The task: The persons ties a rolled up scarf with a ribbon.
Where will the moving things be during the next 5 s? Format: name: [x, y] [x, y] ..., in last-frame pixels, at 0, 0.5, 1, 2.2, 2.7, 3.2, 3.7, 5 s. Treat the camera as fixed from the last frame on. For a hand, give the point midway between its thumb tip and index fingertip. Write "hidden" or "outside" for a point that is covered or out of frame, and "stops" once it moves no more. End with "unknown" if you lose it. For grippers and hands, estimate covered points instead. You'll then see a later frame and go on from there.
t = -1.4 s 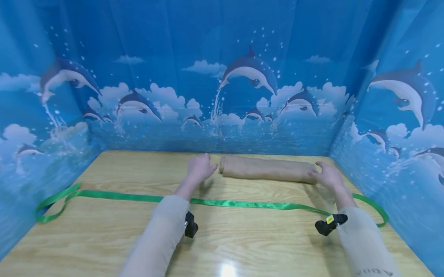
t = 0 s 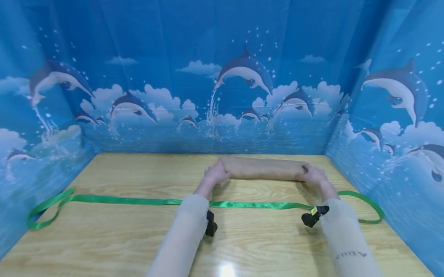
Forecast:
rolled-up beige scarf: [264, 169] [263, 169] [263, 169] [264, 172] [260, 168] [253, 170] [244, 175] [218, 190]
left hand: [224, 165] [226, 166] [227, 167] [226, 166] [220, 161] [212, 159] [206, 158] [207, 150]
right hand: [299, 170] [300, 173] [300, 177] [300, 171] [299, 166] [289, 168] [279, 171] [234, 199]

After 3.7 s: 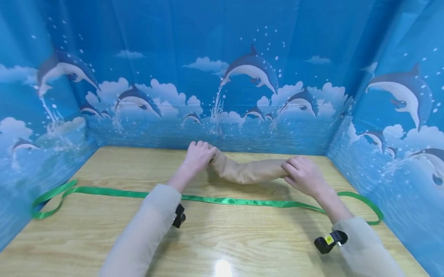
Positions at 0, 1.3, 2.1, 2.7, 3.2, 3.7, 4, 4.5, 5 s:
rolled-up beige scarf: [248, 173] [223, 187] [219, 190] [218, 196] [218, 199] stops
left hand: [210, 154] [212, 147] [218, 151] [214, 158] [214, 161] [213, 161] [211, 165] [212, 162] [209, 166]
right hand: [283, 170] [240, 196] [209, 217] [206, 229] [206, 239] [207, 247] [208, 251] stops

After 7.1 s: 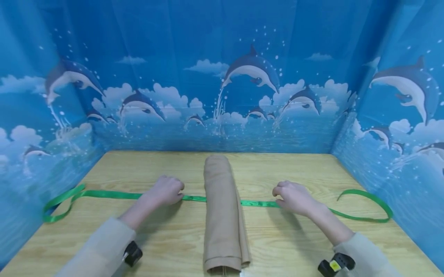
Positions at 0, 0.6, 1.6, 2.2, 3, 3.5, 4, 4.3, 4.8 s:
left hand: [178, 195] [171, 201] [170, 197] [168, 194] [161, 192] [156, 193] [156, 191] stops
right hand: [275, 200] [291, 207] [289, 203] [287, 200] [293, 193] [304, 193] [300, 189] [298, 183] [298, 181]

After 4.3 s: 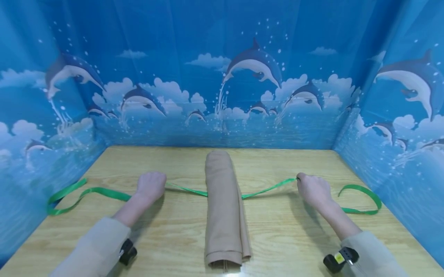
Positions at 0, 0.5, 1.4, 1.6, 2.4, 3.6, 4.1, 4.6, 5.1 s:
left hand: [157, 185] [156, 183] [163, 173] [170, 164] [185, 159] [208, 157] [215, 155] [220, 155] [221, 154]
right hand: [299, 179] [299, 177] [292, 170] [289, 167] [277, 161] [255, 164] [249, 162] [240, 163] [234, 163]

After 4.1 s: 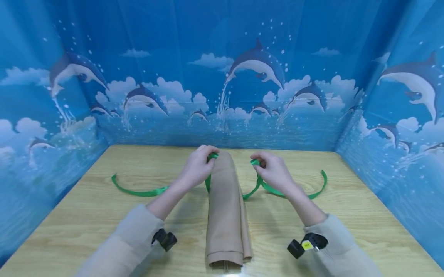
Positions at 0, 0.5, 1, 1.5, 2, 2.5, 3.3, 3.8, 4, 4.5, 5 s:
green satin ribbon: [247, 196] [246, 195] [247, 193] [247, 192] [246, 189] [243, 181] [241, 179] [237, 166] [234, 167] [234, 172] [231, 172]
left hand: [217, 155] [222, 155] [223, 154] [229, 154] [233, 152] [237, 155] [229, 158] [231, 161] [228, 162] [227, 165] [216, 165]
right hand: [251, 163] [242, 163] [236, 163] [235, 162] [235, 159] [231, 161] [231, 164] [233, 164] [236, 164] [239, 163] [244, 164]

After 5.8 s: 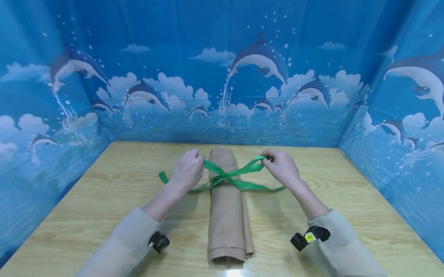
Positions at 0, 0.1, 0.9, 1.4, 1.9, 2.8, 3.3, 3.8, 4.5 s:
left hand: [199, 162] [197, 162] [179, 170] [170, 168] [160, 168] [140, 169] [133, 166] [125, 170] [121, 177]
right hand: [261, 159] [262, 159] [274, 161] [280, 164] [289, 163] [306, 160] [313, 161] [318, 164] [324, 173]

